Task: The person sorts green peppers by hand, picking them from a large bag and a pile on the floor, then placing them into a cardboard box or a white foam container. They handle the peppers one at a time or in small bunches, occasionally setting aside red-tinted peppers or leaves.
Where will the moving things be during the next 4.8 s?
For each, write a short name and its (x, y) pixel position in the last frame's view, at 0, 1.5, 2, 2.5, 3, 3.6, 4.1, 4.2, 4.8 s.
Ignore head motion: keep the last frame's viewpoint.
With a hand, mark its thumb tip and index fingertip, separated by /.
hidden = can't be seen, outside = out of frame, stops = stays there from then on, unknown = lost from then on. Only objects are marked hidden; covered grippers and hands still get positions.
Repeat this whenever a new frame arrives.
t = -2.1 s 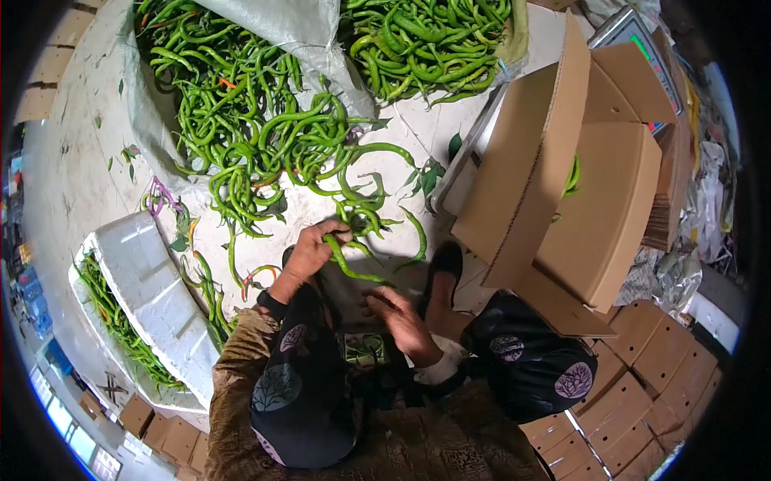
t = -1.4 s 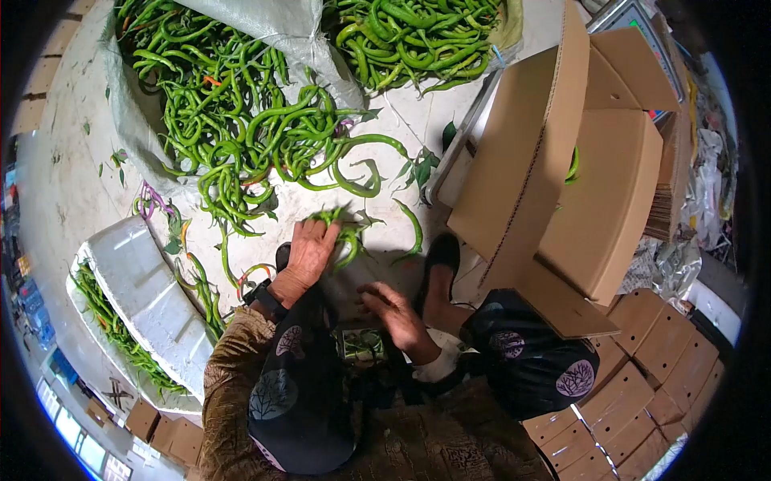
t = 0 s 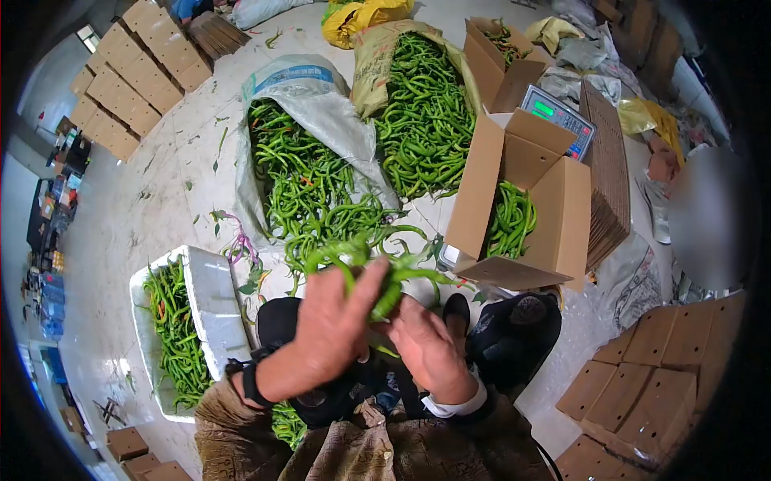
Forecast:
bunch of green peppers: (373, 274) (443, 329) (433, 331) (427, 324) (443, 322) (465, 294) (538, 252) (575, 230) (507, 193)
bent green pepper: hidden (393, 315) (368, 340) (380, 315) (370, 319) (224, 305) hidden hidden hidden
left hand: (359, 305)/(378, 258) (352, 308)/(351, 291) (375, 318)/(391, 313) (366, 325)/(381, 309) (360, 338)/(369, 314) (217, 323)/(221, 303) (288, 381)/(286, 371) (303, 385)/(302, 375) (305, 385)/(305, 381)
right hand: (400, 312)/(377, 290) (451, 317)/(421, 313) (433, 321)/(411, 303) (416, 339)/(400, 306) (432, 324)/(417, 296) (466, 296)/(454, 276) (553, 259)/(542, 239) (587, 232)/(575, 214) (530, 271)/(519, 256)

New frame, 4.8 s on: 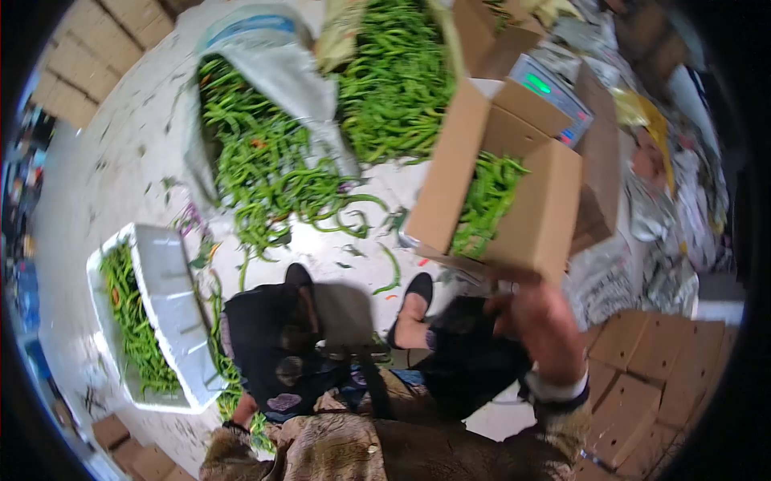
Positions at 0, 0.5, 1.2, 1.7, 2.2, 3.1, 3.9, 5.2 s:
bunch of long curly green peppers: hidden (235, 163) (243, 149) (258, 152) (237, 149) (185, 267) (307, 369) (300, 361)
long green pepper: hidden hidden hidden hidden hidden hidden (318, 257) (367, 276)
left hand: (258, 373)/(258, 367) (235, 221)/(226, 210) (251, 159)/(235, 157) (265, 174)/(255, 154) (235, 160)/(233, 139) (186, 224)/(195, 189) (315, 344)/(320, 309) (282, 302)/(295, 294)
right hand: (509, 301)/(496, 273) (322, 277)/(314, 276) (329, 268)/(324, 274) (328, 264)/(322, 271) (320, 265)/(312, 266) (344, 285)/(332, 274) (331, 266)/(327, 259) (361, 265)/(369, 256)

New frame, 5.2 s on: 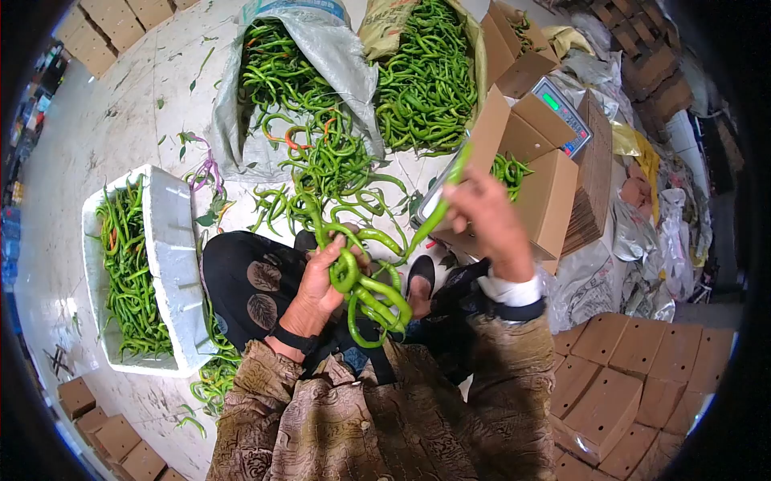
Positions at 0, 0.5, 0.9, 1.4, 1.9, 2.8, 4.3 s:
bunch of long curly green peppers: (361, 286) (346, 305) (348, 301) (350, 280) (342, 282) (404, 264) (417, 274)
long curved green pepper: hidden (362, 249) (362, 245) (410, 200) hidden hidden hidden
curled green pepper: (345, 272) (300, 281) (308, 268) hidden hidden (331, 241) (175, 319)
left hand: (340, 234)/(351, 230) (318, 243)/(332, 244) (331, 235)/(347, 242) (329, 224)/(339, 222) (323, 229)/(334, 226) (314, 227)/(314, 207) (170, 308)/(171, 297)
right hand: (444, 189)/(444, 188) (357, 225)/(362, 211) (370, 242)/(372, 235) (451, 199)/(436, 190) (343, 266)/(336, 212) (405, 264)/(390, 240) (427, 269)/(407, 242)

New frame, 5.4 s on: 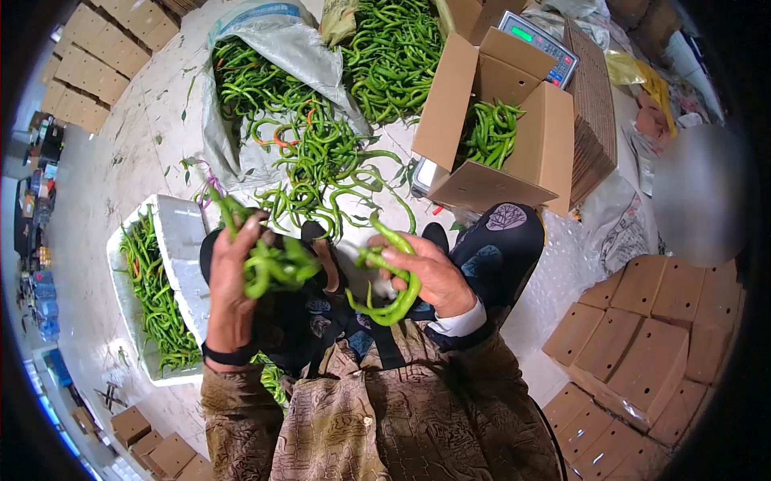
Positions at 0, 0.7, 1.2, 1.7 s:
bunch of long curly green peppers: (395, 277) (364, 298) (401, 254) (381, 243)
short green pepper: (371, 257) (330, 274) (207, 319) hidden
left hand: (254, 220)/(262, 218) (301, 308)/(292, 271) (214, 307)/(214, 290) (344, 290)/(338, 267)
right hand: (385, 258)/(372, 245) (367, 251)/(345, 250) (424, 206)/(400, 195) (420, 198)/(401, 197)

